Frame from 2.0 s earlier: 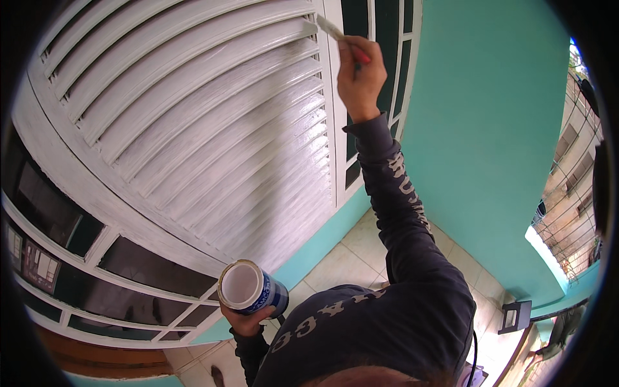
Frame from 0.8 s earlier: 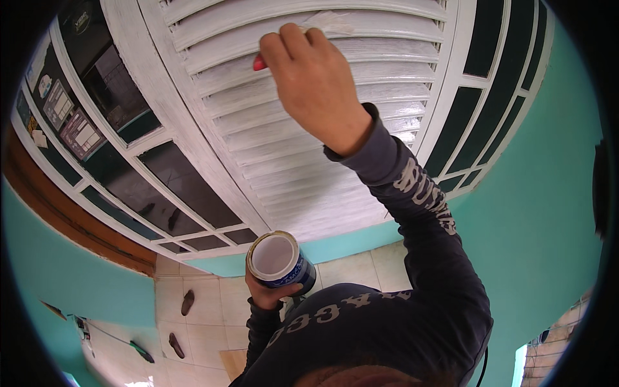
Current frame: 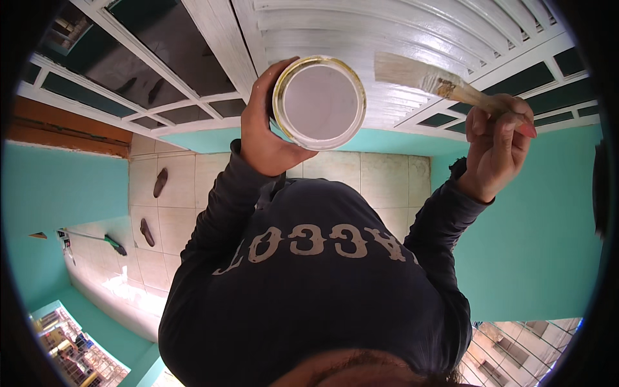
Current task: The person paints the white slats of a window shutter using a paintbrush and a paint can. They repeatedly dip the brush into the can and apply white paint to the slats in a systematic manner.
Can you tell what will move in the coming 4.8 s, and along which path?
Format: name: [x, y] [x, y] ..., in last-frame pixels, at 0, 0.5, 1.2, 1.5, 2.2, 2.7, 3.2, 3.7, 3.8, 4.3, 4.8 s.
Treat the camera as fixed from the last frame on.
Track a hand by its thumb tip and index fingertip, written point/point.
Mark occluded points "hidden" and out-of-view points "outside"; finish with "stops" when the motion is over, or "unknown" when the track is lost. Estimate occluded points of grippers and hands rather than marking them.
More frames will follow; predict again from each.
blue paint can: [318, 104] [314, 118] [323, 114] [336, 103] [310, 92] [323, 93] [328, 104] [319, 100] stops
paintbrush with red-tipped handle: [458, 91] [361, 134] [380, 115] [395, 97] [336, 102] [369, 102] [369, 112] [363, 100] [359, 97] [372, 97] [359, 109]
left hand: [329, 144]/[287, 63] [322, 138]/[290, 83] [331, 132]/[302, 82] [340, 125]/[320, 69] [320, 111]/[298, 58] [334, 116]/[321, 61] [325, 125]/[328, 73] [319, 128]/[319, 73] [318, 128]/[318, 71] [318, 124]/[316, 68] [313, 124]/[312, 66]
right hand: [505, 121]/[500, 103] [375, 153]/[373, 141] [376, 124]/[376, 107] [401, 93]/[403, 81] [322, 97]/[346, 90] [358, 89]/[381, 89] [370, 100]/[389, 100] [369, 82]/[390, 87] [358, 81]/[378, 84] [379, 78]/[398, 79] [377, 129]/[372, 114]

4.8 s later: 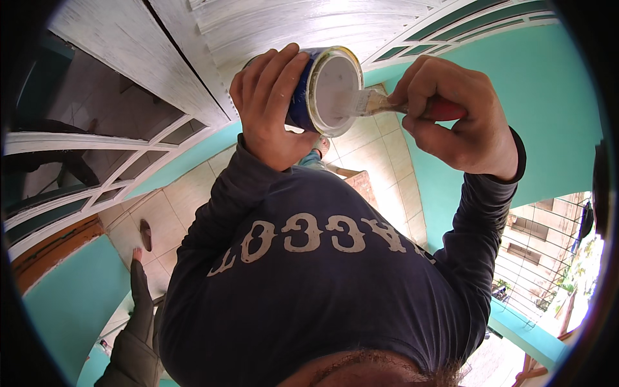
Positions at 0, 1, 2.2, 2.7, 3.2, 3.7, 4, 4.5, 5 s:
blue paint can: [315, 90] [308, 89] [303, 83] [305, 101] [309, 94] [346, 112] [344, 109] [327, 102] [319, 72]
paintbrush with red-tipped handle: [397, 104] [383, 95] [379, 107] [415, 136] [413, 126] [422, 98] [486, 50] [549, 50] [536, 15]
left hand: [312, 118]/[307, 55] [312, 110]/[298, 54] [310, 109]/[278, 49] [309, 124]/[274, 68] [323, 133]/[280, 64] [360, 152]/[328, 77] [362, 147]/[318, 76] [351, 140]/[301, 73] [338, 126]/[299, 35]
right hand: [419, 121]/[422, 112] [392, 95]/[408, 85] [403, 128]/[417, 124] [438, 161]/[456, 162] [441, 133]/[450, 136] [444, 93]/[435, 97] [503, 73]/[495, 68] [552, 77]/[550, 70] [527, 18]/[538, 25]

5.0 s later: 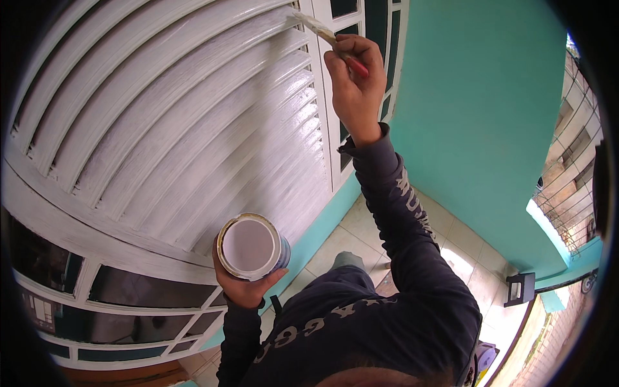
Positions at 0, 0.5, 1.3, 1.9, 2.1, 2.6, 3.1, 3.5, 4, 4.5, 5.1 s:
blue paint can: [252, 248] [257, 240] [261, 240] [252, 257] [250, 262] [246, 265] [237, 278] [231, 283] [237, 298] [212, 308] [204, 312]
paintbrush with red-tipped handle: [331, 41] [315, 39] [288, 24] [247, 51] [205, 86] [327, 6] [131, 159] [307, 10] [109, 168] [196, 72] [96, 199]
left hand: [282, 271]/[231, 232] [284, 267]/[239, 225] [286, 264]/[245, 224] [281, 280]/[234, 240] [278, 283]/[232, 245] [275, 288]/[224, 250] [266, 297]/[218, 261] [264, 302]/[209, 274] [268, 313]/[217, 289] [240, 330]/[195, 291] [225, 339]/[192, 294]
right hand: [331, 56]/[341, 47] [309, 49]/[315, 40] [314, 10]/[309, 12] [239, 67]/[232, 58] [216, 72]/[224, 57] [322, 4]/[329, 1] [140, 153]/[132, 137] outside [113, 207]/[103, 195] [214, 43]/[222, 40] [96, 205]/[101, 187]

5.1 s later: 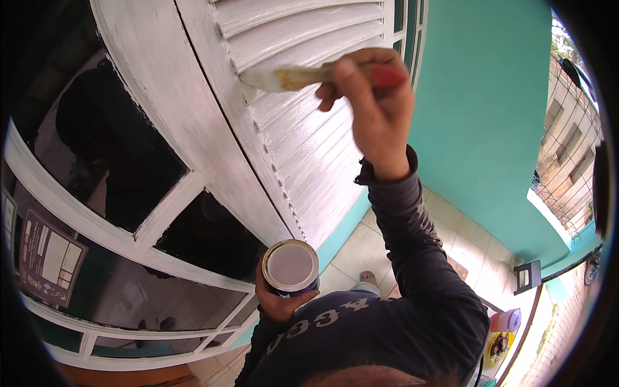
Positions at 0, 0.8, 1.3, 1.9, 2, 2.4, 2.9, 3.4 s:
blue paint can: [291, 268] [281, 273] [284, 274] [274, 269] [272, 272] [274, 266] [281, 264] [298, 257]
paintbrush with red-tipped handle: [319, 75] [321, 53] [323, 69] [318, 85] [340, 65] [344, 67] [327, 80] [404, 52]
left hand: [316, 294]/[275, 252] [307, 298]/[265, 256] [308, 299]/[269, 257] [296, 296]/[257, 256] [295, 297]/[255, 257] [295, 291]/[260, 249] [302, 288]/[264, 245] [323, 276]/[276, 245]
right hand: [331, 75]/[334, 67] [348, 31]/[343, 35] [359, 52]/[357, 53] [360, 73]/[359, 68] [372, 64]/[371, 60] [334, 80]/[343, 74] [353, 78]/[359, 67] [417, 55]/[418, 54]

